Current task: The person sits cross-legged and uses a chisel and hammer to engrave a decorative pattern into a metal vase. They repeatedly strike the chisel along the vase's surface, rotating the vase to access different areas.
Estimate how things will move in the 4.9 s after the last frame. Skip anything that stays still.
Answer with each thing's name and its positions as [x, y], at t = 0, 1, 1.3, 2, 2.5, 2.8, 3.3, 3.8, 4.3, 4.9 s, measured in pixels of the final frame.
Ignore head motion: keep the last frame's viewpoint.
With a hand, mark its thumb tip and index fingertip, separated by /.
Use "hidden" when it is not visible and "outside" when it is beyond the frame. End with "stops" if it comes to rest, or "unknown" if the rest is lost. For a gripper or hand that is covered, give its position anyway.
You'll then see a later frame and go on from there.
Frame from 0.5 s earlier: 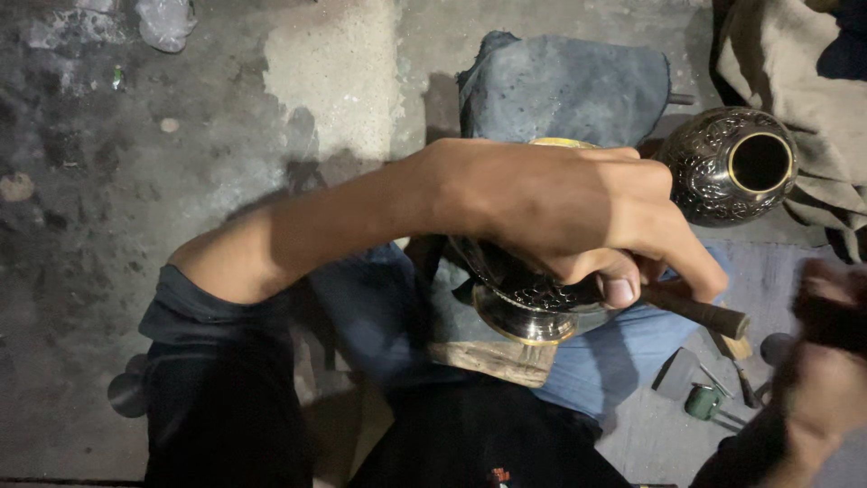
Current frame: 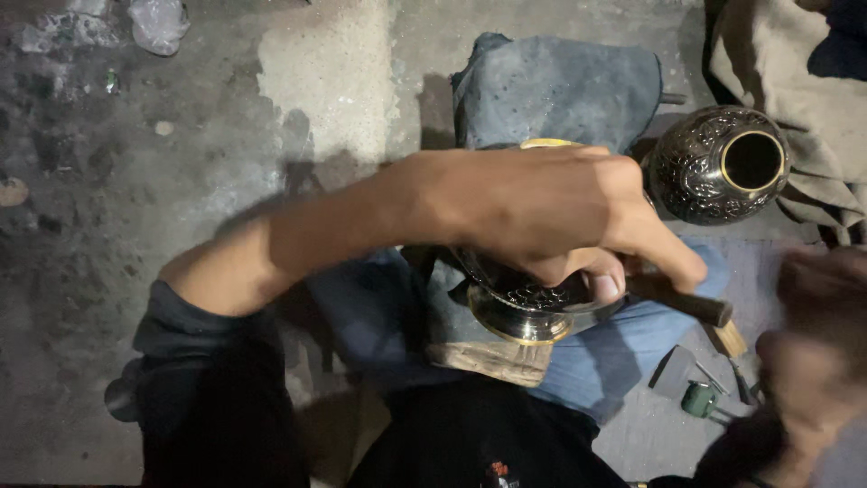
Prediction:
metal engraving chisel with red band: [675, 300] [508, 187] [506, 190] [568, 189] [663, 229] [677, 264] [660, 304] [679, 304] [664, 270] [413, 163]
flat wooden mallet stick: [826, 291] outside [537, 84] [649, 30] [822, 188] [834, 277] [742, 334] [835, 345] [813, 300] [592, 331]
left hand: [611, 272]/[691, 289] [540, 202]/[519, 195] [538, 201]/[519, 199] [546, 200]/[561, 192] [616, 242]/[654, 212] [631, 254]/[707, 243] [617, 288]/[691, 311] [635, 290]/[670, 299] [609, 277]/[685, 268] [446, 187]/[438, 167]
right hand: [759, 303]/[781, 273] [691, 84]/[681, 51] [631, 64]/[592, 34] [666, 97]/[619, 54] [759, 212]/[775, 172] [765, 294]/[796, 267] [717, 304]/[754, 294] [782, 322]/[829, 314] [764, 272]/[815, 249] [684, 325]/[675, 321]

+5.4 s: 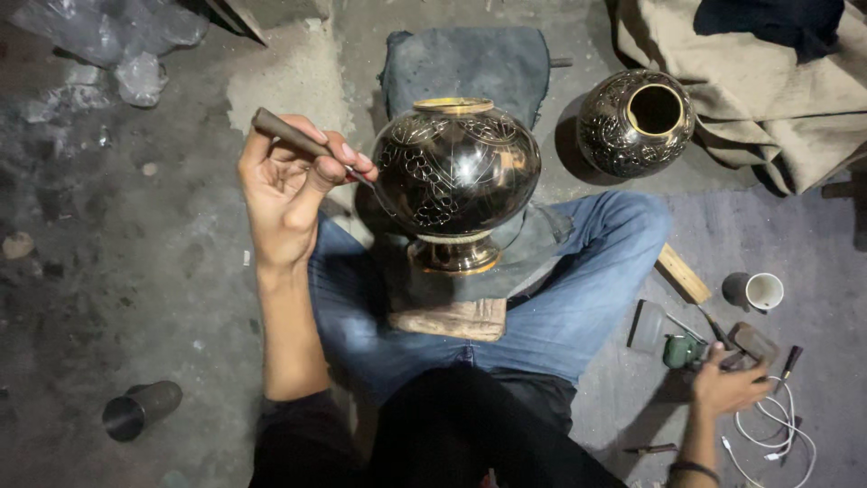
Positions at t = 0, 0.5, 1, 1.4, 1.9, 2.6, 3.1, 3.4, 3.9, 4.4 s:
metal engraving chisel with red band: [312, 146] [322, 160] [300, 166] [298, 157] [289, 163] [346, 156] [416, 153] [419, 155] [427, 153] [451, 139]
flat wooden mallet stick: hidden hidden hidden hidden hidden hidden [672, 200] [698, 24] [386, 87] [452, 50]
gray rectangular sharpening stone: [648, 325] [648, 320] [713, 219] [652, 68] outside outside hidden hidden hidden hidden
left hand: [339, 159]/[320, 143] [344, 172]/[325, 151] [324, 176]/[304, 158] [321, 170]/[301, 152] [306, 173]/[290, 158] [372, 164]/[354, 146] [437, 164]/[424, 153] [446, 158]/[433, 154] [442, 156]/[442, 153] [464, 149]/[457, 138]
right hand: [717, 311]/[788, 336] [615, 314]/[668, 288] [714, 207]/[716, 211] outside outside [496, 271]/[492, 251] [623, 219]/[666, 190] [632, 108]/[667, 76] [488, 7]/outside [539, 17]/outside

